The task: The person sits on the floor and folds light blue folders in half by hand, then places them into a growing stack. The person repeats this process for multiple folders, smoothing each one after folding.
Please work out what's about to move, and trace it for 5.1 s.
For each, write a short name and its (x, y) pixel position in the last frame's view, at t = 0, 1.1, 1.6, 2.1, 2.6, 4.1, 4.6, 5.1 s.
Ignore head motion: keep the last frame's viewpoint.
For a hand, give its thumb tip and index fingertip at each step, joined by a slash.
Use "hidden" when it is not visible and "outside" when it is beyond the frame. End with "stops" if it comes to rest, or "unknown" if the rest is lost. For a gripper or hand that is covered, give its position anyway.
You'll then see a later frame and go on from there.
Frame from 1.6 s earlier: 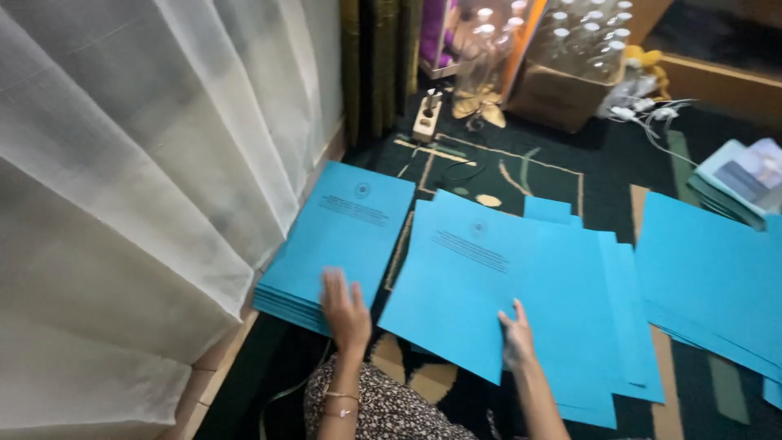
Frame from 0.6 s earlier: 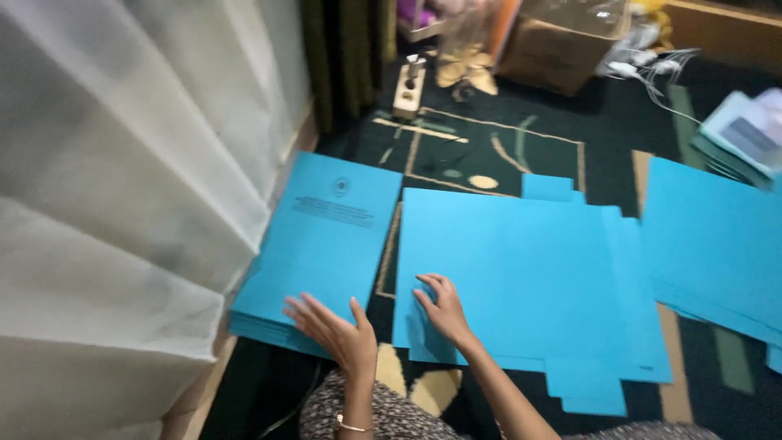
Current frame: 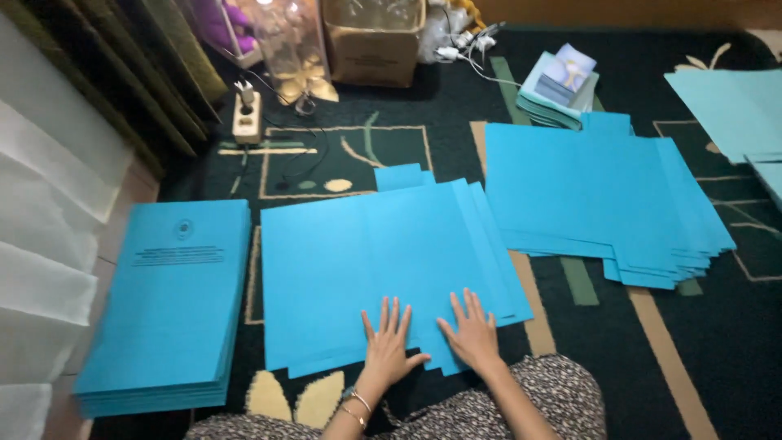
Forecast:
left hand: (431, 357)/(410, 306) (417, 322)/(390, 296) (417, 321)/(393, 291) (407, 333)/(386, 301) (430, 330)/(420, 300) (381, 316)/(348, 284) stops
right hand: (438, 320)/(453, 293) (428, 295)/(429, 280) (473, 278)/(495, 260) (476, 327)/(479, 295) (434, 267)/(458, 242) (438, 227)/(458, 204) (436, 236)/(433, 207) (372, 235)/(389, 201)

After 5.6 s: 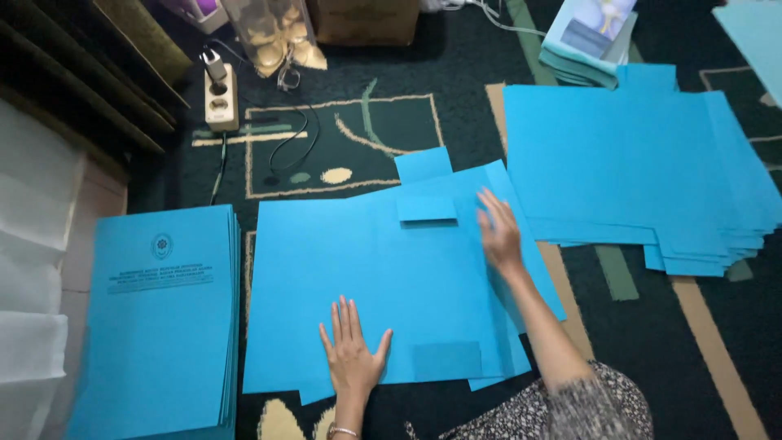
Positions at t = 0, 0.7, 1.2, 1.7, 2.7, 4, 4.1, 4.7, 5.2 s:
light blue paper folder: (379, 291) (378, 285) (379, 295) (386, 311) (421, 302) (423, 297) (421, 294) (419, 300) (414, 305)
left hand: (391, 332)/(350, 300) (391, 329)/(352, 297) (394, 336)/(355, 307) (378, 353)/(344, 334) (407, 396)/(417, 358) (389, 226)/(363, 207) (387, 219)/(361, 201) (388, 345)/(363, 321) (382, 342)/(357, 318)
right hand: (480, 213)/(478, 196) (459, 215)/(469, 192) (491, 319)/(482, 296) (506, 327)/(507, 304) (478, 315)/(480, 297) (438, 307)/(451, 271) (437, 306)/(451, 271) (439, 308)/(453, 275) (413, 238)/(424, 209)

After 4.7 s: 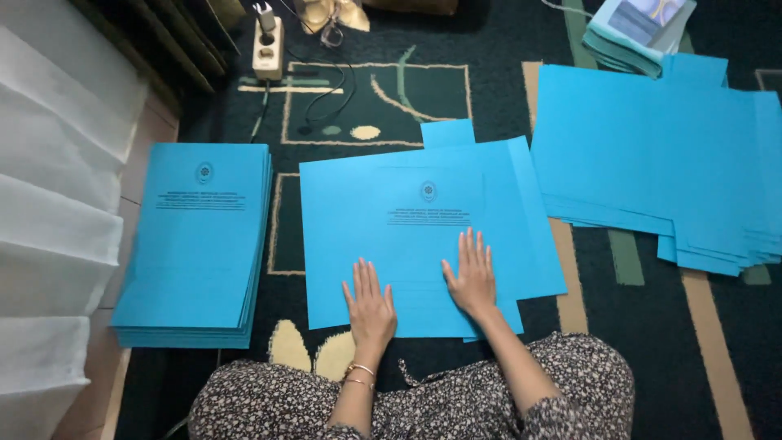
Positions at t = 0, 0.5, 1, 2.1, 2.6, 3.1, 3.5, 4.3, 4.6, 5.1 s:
light blue paper folder: (425, 251) (421, 255) (427, 246) (424, 248) (426, 246) (431, 244) (427, 247) (431, 242) (394, 220) (209, 236)
left hand: (391, 287)/(372, 263) (387, 284)/(367, 259) (403, 182)/(388, 163) (399, 180)/(386, 160) (400, 179)/(386, 158) (425, 219)/(416, 196) (413, 293)/(395, 266) (391, 292)/(364, 273) (256, 292)/(203, 288) (210, 313)/(165, 332)
right hand: (443, 263)/(461, 235) (428, 195)/(442, 170) (431, 182)/(451, 162) (429, 262)/(456, 235) (439, 194)/(462, 174) (438, 287)/(457, 263) (452, 287)/(468, 265) (481, 269)/(492, 253) (434, 261)/(448, 246) (277, 264)/(293, 237)

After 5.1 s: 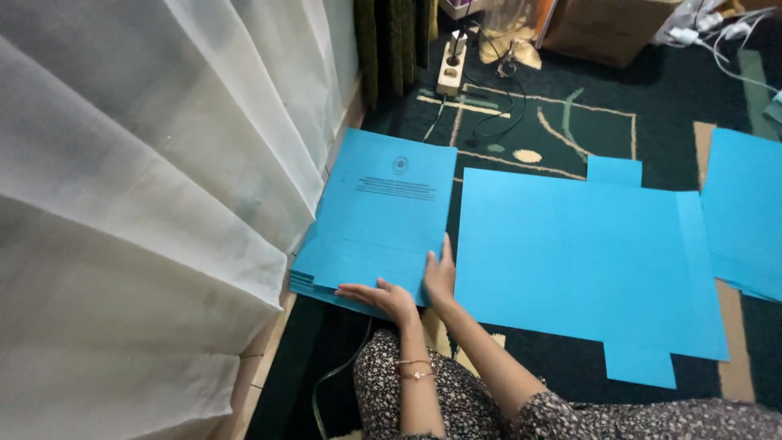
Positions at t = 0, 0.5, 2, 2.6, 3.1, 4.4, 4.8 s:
light blue paper folder: (580, 259) (580, 259) (580, 259) (590, 261) (581, 257) (549, 266) (564, 263)
left hand: (379, 279)/(340, 285) (370, 275)/(336, 278) (545, 327)/(540, 294) (545, 338)/(539, 303) (549, 338)/(542, 303) (589, 353)/(582, 314) (610, 331)/(601, 297)
right hand: (431, 253)/(447, 233) (433, 264)/(440, 244) (593, 377)/(598, 319) (592, 391)/(579, 333) (595, 297)/(611, 280) (653, 350)/(660, 326) (623, 331)/(638, 304)

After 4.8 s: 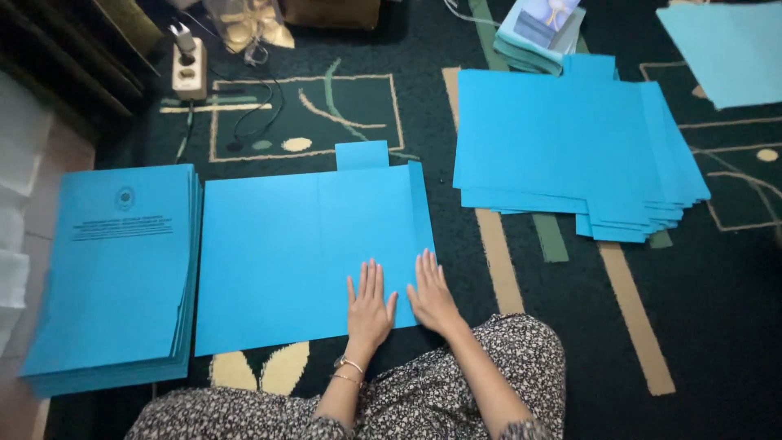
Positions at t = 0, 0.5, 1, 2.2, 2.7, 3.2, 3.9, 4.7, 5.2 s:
left hand: (397, 293)/(383, 265) (397, 287)/(380, 257) (398, 286)/(381, 256) (286, 281)/(255, 259) stops
right hand: (409, 288)/(418, 258) (392, 193)/(414, 165) (398, 190)/(417, 164) (395, 230)/(417, 202) (389, 173)/(397, 156) (368, 203)/(373, 164) (352, 184)/(382, 164) (399, 242)/(423, 218) (388, 183)/(409, 158)

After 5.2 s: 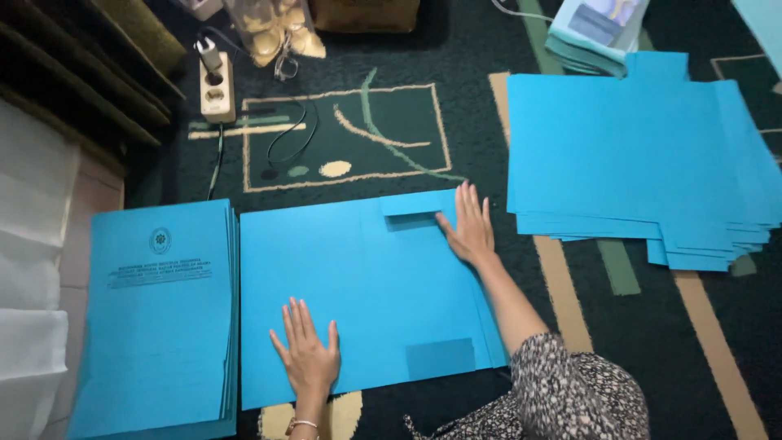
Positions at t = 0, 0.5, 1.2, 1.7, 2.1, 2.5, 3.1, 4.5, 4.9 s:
light blue paper folder: (367, 293) (365, 292) (382, 303) (416, 304) (427, 291) stops
left hand: (334, 324)/(299, 301) (366, 344)/(330, 327) (330, 377)/(272, 423) (389, 392)/(383, 364) (432, 386)/(437, 362) (432, 377)/(426, 349) (385, 248)/(359, 226) (407, 277)/(380, 252) (393, 230)/(367, 211)
right hand: (437, 214)/(459, 184) (506, 313)/(507, 302) (510, 331)/(510, 314) (495, 335)/(502, 311) (502, 339)/(493, 319) (471, 334)/(476, 308) (442, 339)/(457, 300) (423, 224)/(446, 191) (425, 228)/(445, 198)

